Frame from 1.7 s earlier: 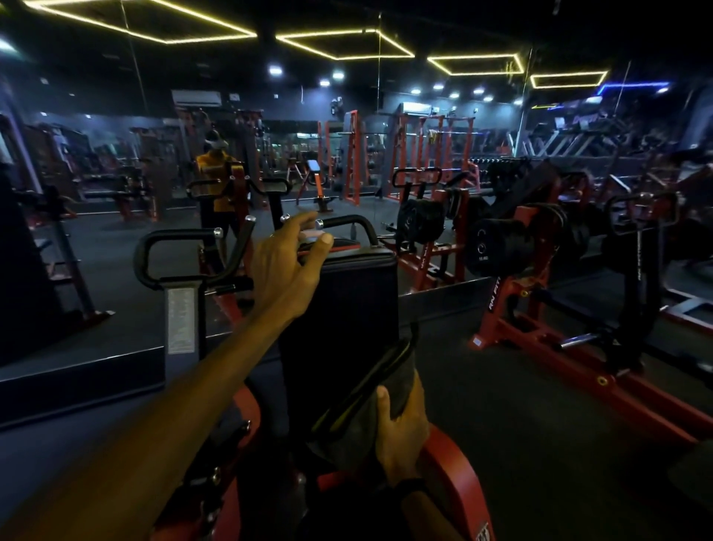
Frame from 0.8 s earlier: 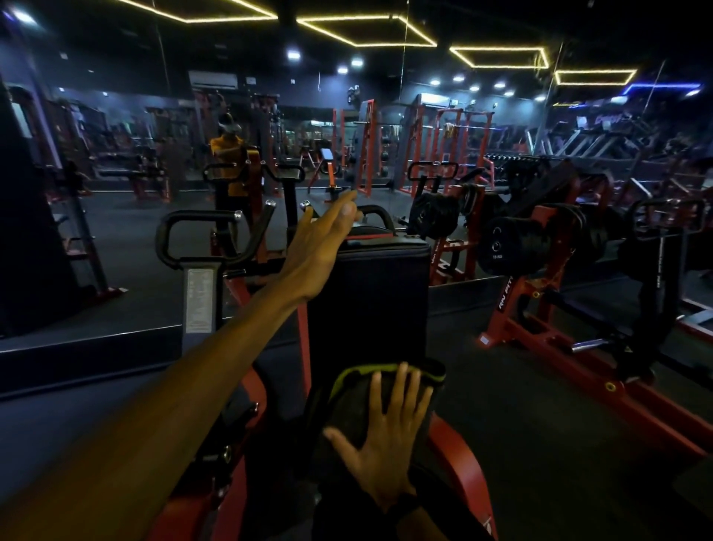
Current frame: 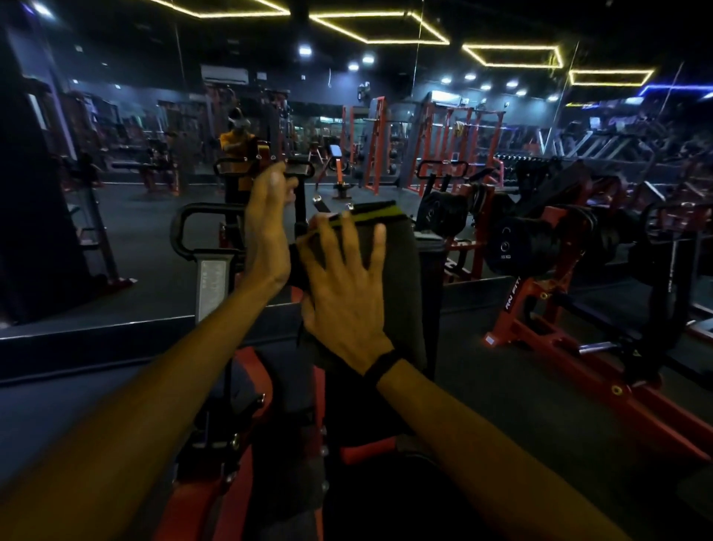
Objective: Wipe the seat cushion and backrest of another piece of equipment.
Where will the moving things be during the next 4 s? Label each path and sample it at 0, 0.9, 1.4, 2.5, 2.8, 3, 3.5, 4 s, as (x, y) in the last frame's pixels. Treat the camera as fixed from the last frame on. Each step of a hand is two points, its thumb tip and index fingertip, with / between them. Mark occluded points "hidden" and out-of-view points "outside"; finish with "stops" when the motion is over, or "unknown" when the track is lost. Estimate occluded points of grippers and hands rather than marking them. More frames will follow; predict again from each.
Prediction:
dark grey cleaning cloth with green trim: (370, 279) (385, 413) (392, 410) (430, 329) (429, 268) (423, 250) (351, 295) outside
left hand: (281, 173)/(291, 170) (375, 245)/(374, 228) (374, 248)/(376, 231) (375, 255)/(376, 229) (370, 233)/(363, 199) (335, 208)/(343, 216) (202, 317)/(231, 324) outside
right hand: (308, 283)/(307, 234) (342, 409)/(374, 367) (373, 384)/(423, 373) (436, 297)/(463, 285) (423, 228)/(444, 211) (366, 225)/(381, 217) (289, 328)/(296, 302) outside

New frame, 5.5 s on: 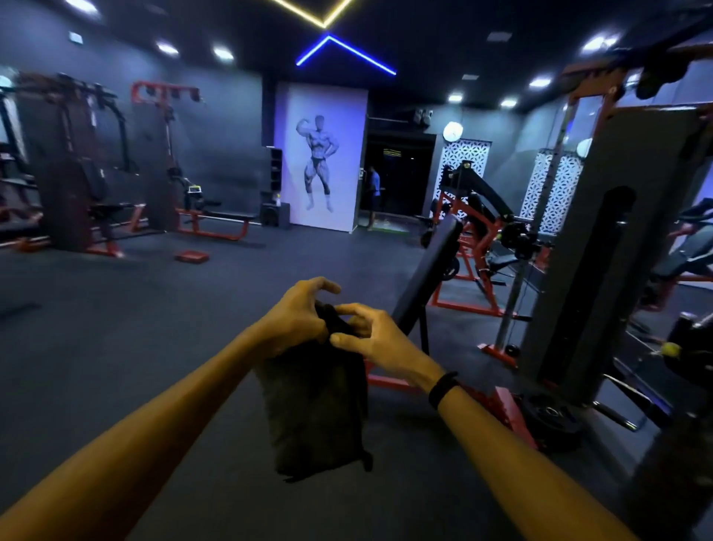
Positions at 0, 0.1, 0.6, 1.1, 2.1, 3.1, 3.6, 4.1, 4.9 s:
dark grey cleaning cloth with green trim: (315, 396) (334, 375) (278, 305) (257, 270) (260, 230) (296, 213) (315, 208) (343, 205) (375, 204)
left hand: (323, 335)/(336, 292) (315, 324)/(326, 280) (285, 257)/(281, 250) (262, 238)/(260, 228) (262, 210)/(257, 209) (289, 200)/(291, 199) (309, 198)/(311, 197) (338, 200)/(340, 198) (369, 200)/(371, 199)
right hand: (333, 341)/(333, 311) (320, 324)/(322, 301) (287, 261)/(290, 258) (266, 225)/(258, 233) (263, 210)/(264, 206) (313, 206)/(313, 205) (329, 201)/(329, 199) (354, 203)/(356, 203) (384, 201)/(385, 200)

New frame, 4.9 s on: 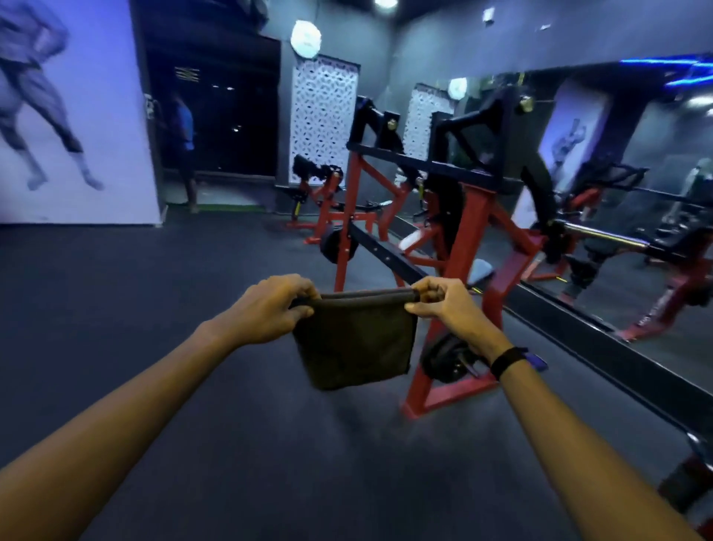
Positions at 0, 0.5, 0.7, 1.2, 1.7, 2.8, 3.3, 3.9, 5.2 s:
dark grey cleaning cloth with green trim: (356, 338) (283, 244) (284, 227) (289, 197) (279, 189) (280, 154) (299, 163) (333, 168) (401, 177)
left hand: (307, 311)/(317, 305) (251, 226)/(258, 222) (256, 218)/(264, 213) (268, 186)/(273, 186) (259, 180)/(261, 180) (269, 151)/(270, 147) (292, 156)/(293, 156) (328, 158)/(331, 160) (401, 172)/(402, 172)
right hand: (408, 311)/(410, 300) (313, 226)/(314, 220) (311, 216)/(312, 209) (308, 186)/(308, 180) (290, 172)/(289, 169) (292, 154)/(292, 151) (310, 158)/(310, 156) (343, 161)/(344, 161) (409, 174)/(410, 172)

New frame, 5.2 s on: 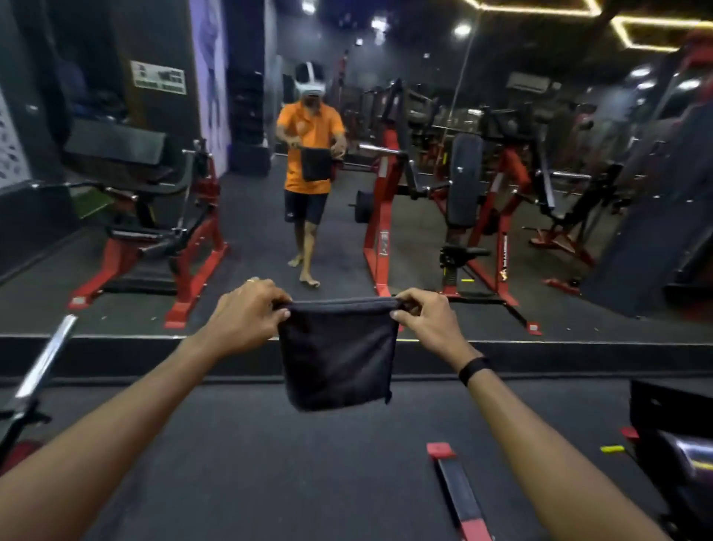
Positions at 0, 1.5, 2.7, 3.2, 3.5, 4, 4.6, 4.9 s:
dark grey cleaning cloth with green trim: (339, 352) (576, 230) outside outside outside outside outside outside
left hand: (286, 312)/(290, 304) (571, 200)/(573, 202) outside outside outside outside outside outside
right hand: (389, 314)/(393, 305) (626, 220)/(630, 216) outside outside outside outside outside outside

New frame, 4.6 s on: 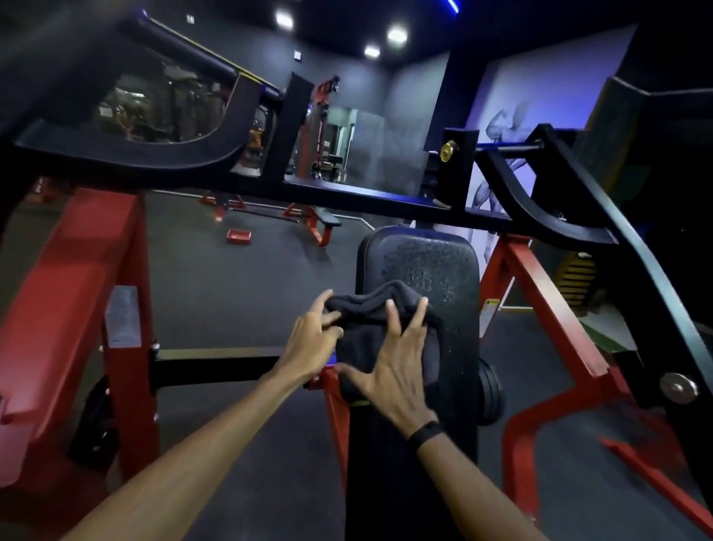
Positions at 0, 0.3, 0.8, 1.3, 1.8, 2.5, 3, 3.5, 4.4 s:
dark grey cleaning cloth with green trim: (384, 332) (384, 324) (390, 251) (417, 236) (468, 257) (479, 346) (432, 327) (414, 278) (476, 276)
left hand: (337, 330)/(330, 292) (330, 296)/(313, 270) (346, 255)/(328, 233) (359, 244)/(342, 218) (380, 248)/(372, 226) (377, 250)/(370, 226) (371, 250)/(369, 230) stops
right hand: (334, 363)/(395, 300) (345, 340)/(368, 287) (345, 248)/(360, 223) (392, 208)/(401, 217) (476, 242)/(474, 242) (480, 332)/(491, 331) (428, 330)/(442, 307) (400, 268)/(416, 248) (475, 271)/(495, 261)

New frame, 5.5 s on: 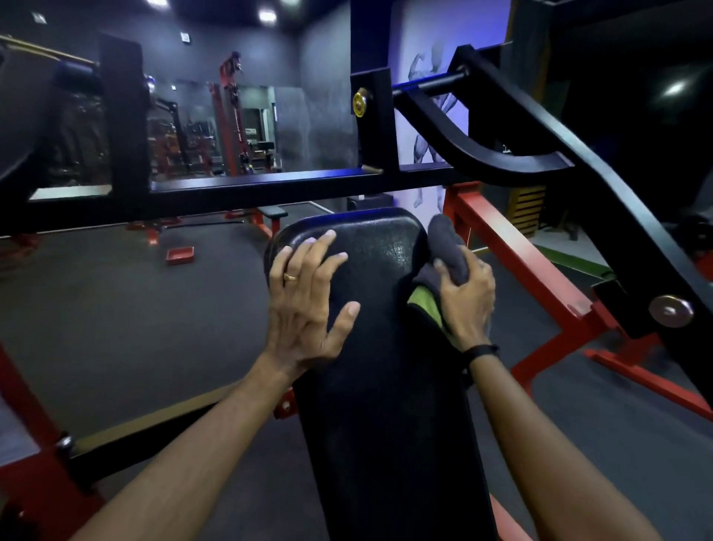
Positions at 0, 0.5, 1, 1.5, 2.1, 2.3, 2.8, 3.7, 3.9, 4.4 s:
dark grey cleaning cloth with green trim: (440, 273) (461, 372) (478, 388) (445, 337) (451, 363) (464, 401) (422, 347) (455, 401) (467, 452) (384, 457)
left hand: (356, 294)/(341, 252) (378, 325)/(358, 299) (373, 319)/(352, 298) (369, 312)/(351, 282) (367, 310)/(353, 263) (368, 309)/(353, 263) (364, 304)/(346, 255) (367, 307)/(350, 262) (362, 300)/(343, 275) (348, 295)/(336, 270)
right hand: (436, 262)/(455, 244) (455, 366)/(470, 359) (480, 383)/(493, 368) (444, 316)/(458, 300) (454, 348)/(461, 340) (468, 390)/(469, 382) (409, 321)/(435, 290) (458, 377)/(465, 367) (470, 418)/(484, 403) (357, 439)/(381, 405)

